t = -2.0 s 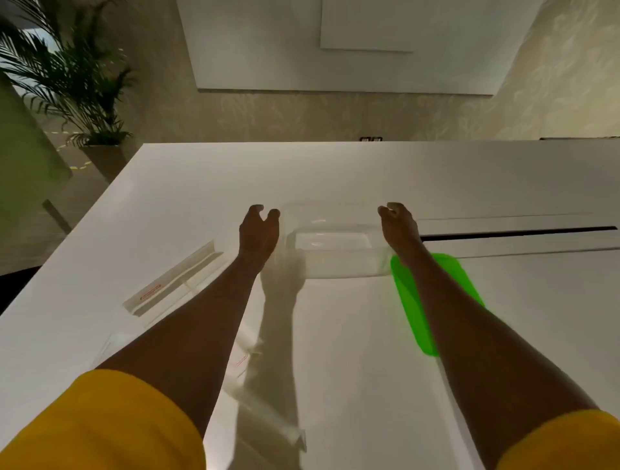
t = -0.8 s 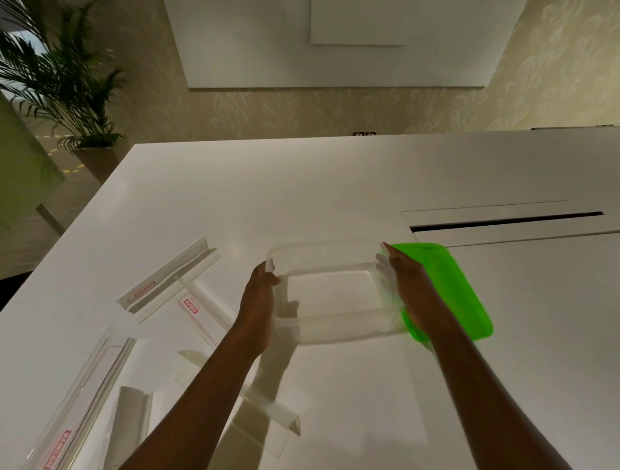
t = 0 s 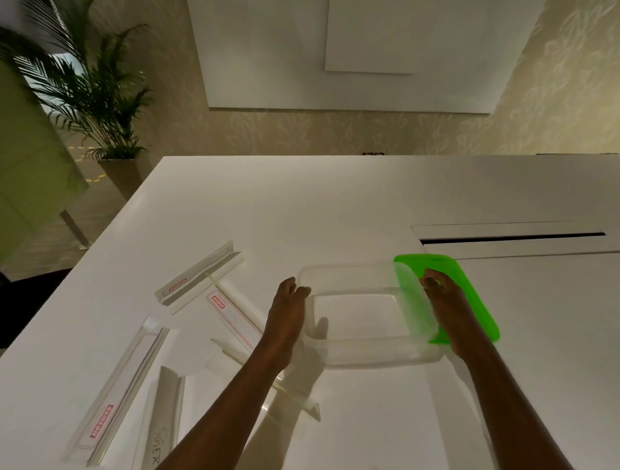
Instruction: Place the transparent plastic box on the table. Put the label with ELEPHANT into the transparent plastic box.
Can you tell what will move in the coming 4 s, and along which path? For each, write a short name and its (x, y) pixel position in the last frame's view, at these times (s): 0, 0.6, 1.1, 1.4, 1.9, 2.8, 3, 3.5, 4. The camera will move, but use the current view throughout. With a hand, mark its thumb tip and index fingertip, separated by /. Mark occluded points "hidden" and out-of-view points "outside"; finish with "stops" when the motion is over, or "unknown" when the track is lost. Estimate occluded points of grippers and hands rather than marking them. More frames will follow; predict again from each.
ELEPHANT label in clear holder: (200, 276) (200, 276) (196, 268) (203, 265) (192, 250) (185, 275) (194, 295) (277, 316) (365, 289)
left hand: (306, 290)/(300, 278) (208, 271)/(197, 251) (183, 280)/(175, 260) (182, 283)/(180, 283) (157, 256)/(163, 260) (148, 314)/(162, 265) (153, 332)/(172, 290) (231, 342)/(247, 296) (338, 305)/(343, 270)
right hand: (426, 279)/(421, 272) (320, 237)/(331, 221) (215, 257)/(227, 240) (224, 255)/(238, 242) (215, 243)/(236, 236) (218, 262)/(225, 253) (230, 290)/(238, 275) (316, 343)/(324, 304) (379, 314)/(382, 285)

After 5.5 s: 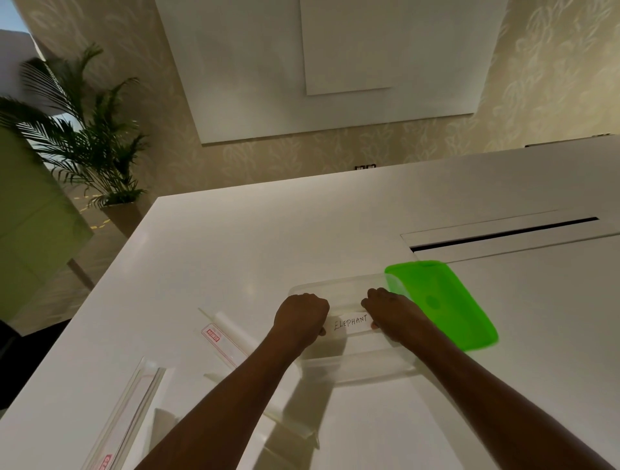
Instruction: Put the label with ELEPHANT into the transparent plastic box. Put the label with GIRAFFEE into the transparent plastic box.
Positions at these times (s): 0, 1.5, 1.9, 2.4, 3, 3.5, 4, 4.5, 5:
GIRAFEE label in clear holder: (126, 415) (126, 415) (126, 415) (106, 436) (78, 447) (64, 459) (111, 421) (223, 390) (319, 335)
left hand: (318, 328)/(313, 317) (187, 393)/(176, 360) (100, 453)/(84, 422) outside outside outside (30, 448)/(76, 432) (183, 431)/(189, 391) (295, 355)/(285, 322)
right hand: (377, 321)/(371, 306) (209, 404)/(208, 380) (136, 443)/(142, 413) (127, 380)/(126, 362) (114, 396)/(115, 383) (95, 416)/(101, 383) (154, 381)/(161, 369) (268, 362)/(276, 354) (357, 333)/(357, 311)

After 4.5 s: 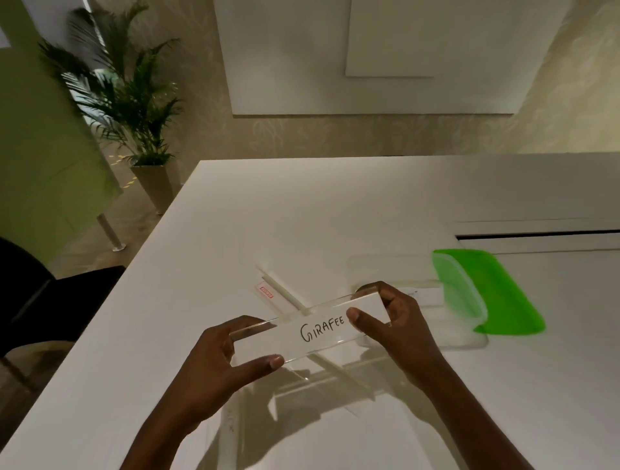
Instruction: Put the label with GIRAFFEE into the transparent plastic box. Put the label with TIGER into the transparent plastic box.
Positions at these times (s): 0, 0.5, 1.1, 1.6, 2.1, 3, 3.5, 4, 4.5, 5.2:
GIRAFEE label in clear holder: (312, 330) (399, 294) (413, 306) (411, 318) (410, 319) stops
TIGER label in clear holder: (228, 431) (228, 431) (228, 431) (228, 431) (228, 431) (228, 431) (228, 431) (231, 428) (231, 380) (270, 387)
left hand: (283, 359)/(278, 329) (375, 310)/(362, 281) (399, 312)/(386, 298) (377, 323)/(374, 302) (378, 311)/(374, 298) (336, 314)/(324, 289) (241, 377)/(220, 347) (229, 392)/(226, 391) (210, 376)/(217, 380) (233, 366)/(236, 325)
right hand: (351, 313)/(356, 307) (428, 299)/(428, 280) (439, 324)/(441, 307) (439, 317)/(435, 307) (439, 316)/(430, 303) (370, 308)/(367, 291) (259, 423)/(253, 394) (247, 453)/(250, 409) (245, 445)/(259, 382) (303, 436)/(301, 371)

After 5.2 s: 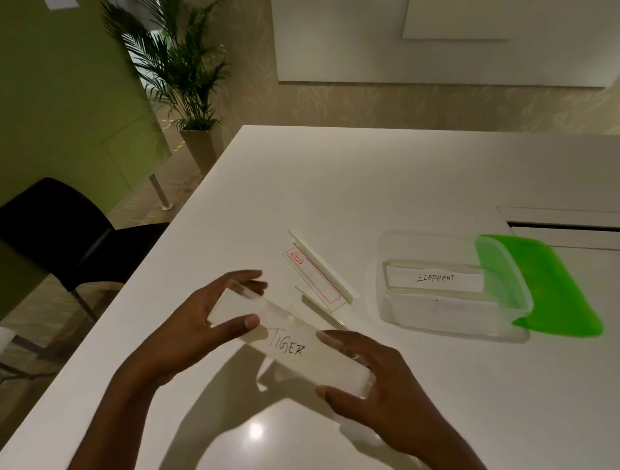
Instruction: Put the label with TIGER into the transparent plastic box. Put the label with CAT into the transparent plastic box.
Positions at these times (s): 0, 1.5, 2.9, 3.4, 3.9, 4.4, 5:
TIGER label in clear holder: (291, 343) (457, 261) (438, 276) stops
left hand: (258, 318)/(263, 281) (432, 255)/(418, 232) (396, 261)/(407, 257) (401, 267)/(402, 259) (414, 255)/(407, 231) (326, 232)/(313, 212) (300, 237)/(282, 235)
right hand: (318, 392)/(322, 333) (496, 272)/(495, 251) (472, 273)/(459, 257) (465, 274)/(460, 259) (455, 262)/(454, 242) (375, 249)/(371, 233) (317, 269)/(327, 253)

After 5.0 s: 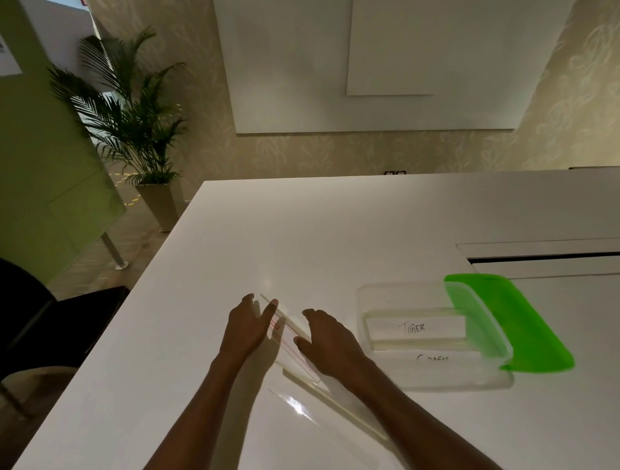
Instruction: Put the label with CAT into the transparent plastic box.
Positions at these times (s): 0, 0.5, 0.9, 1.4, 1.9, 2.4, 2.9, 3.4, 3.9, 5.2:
CAT label in clear holder: (289, 334) (286, 327) (284, 309) (287, 303) (338, 307) (410, 341) (403, 350) (436, 369) (471, 338) (452, 353)
left hand: (275, 301)/(255, 299) (272, 303)/(260, 303) (265, 301)/(265, 298) (279, 301)/(264, 292) (310, 303)/(299, 294) (371, 357)/(373, 347) (354, 382)/(359, 359) (376, 379)/(370, 343) (405, 341)/(397, 308) (398, 352)/(392, 329)
right hand: (297, 337)/(305, 315) (318, 337)/(307, 321) (319, 330)/(305, 303) (295, 333)/(306, 280) (329, 323)/(340, 278) (366, 347)/(372, 301) (437, 330)/(420, 285) (434, 380)/(421, 325) (457, 342)/(448, 302) (455, 356)/(440, 334)

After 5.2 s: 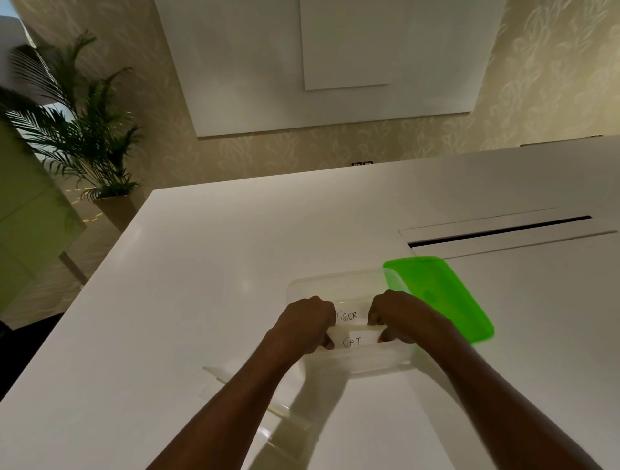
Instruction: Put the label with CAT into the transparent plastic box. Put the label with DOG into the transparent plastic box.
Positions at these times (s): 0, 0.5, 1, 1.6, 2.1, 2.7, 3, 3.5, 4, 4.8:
CAT label in clear holder: (355, 339) (353, 341) (333, 358) stops
DOG label in clear holder: (269, 415) (269, 415) (269, 415) (269, 415) (258, 408) (245, 399) (235, 406) (235, 430) (242, 439) (285, 414)
left hand: (329, 343)/(325, 321) (326, 349)/(320, 329) (343, 332)/(329, 323) (244, 307)/(240, 298) (209, 341)/(211, 354) (198, 375)/(211, 368) (191, 392)/(202, 373) (190, 428)/(195, 408) (219, 467)/(217, 404) (228, 453)/(224, 401)
right hand: (383, 340)/(371, 320) (374, 339)/(370, 315) (360, 317)/(369, 312) (333, 340)/(332, 335) (306, 398)/(312, 396) (262, 425)/(269, 390) (243, 431)/(257, 375) (244, 453)/(244, 405) (250, 469)/(244, 399) (337, 428)/(337, 389)

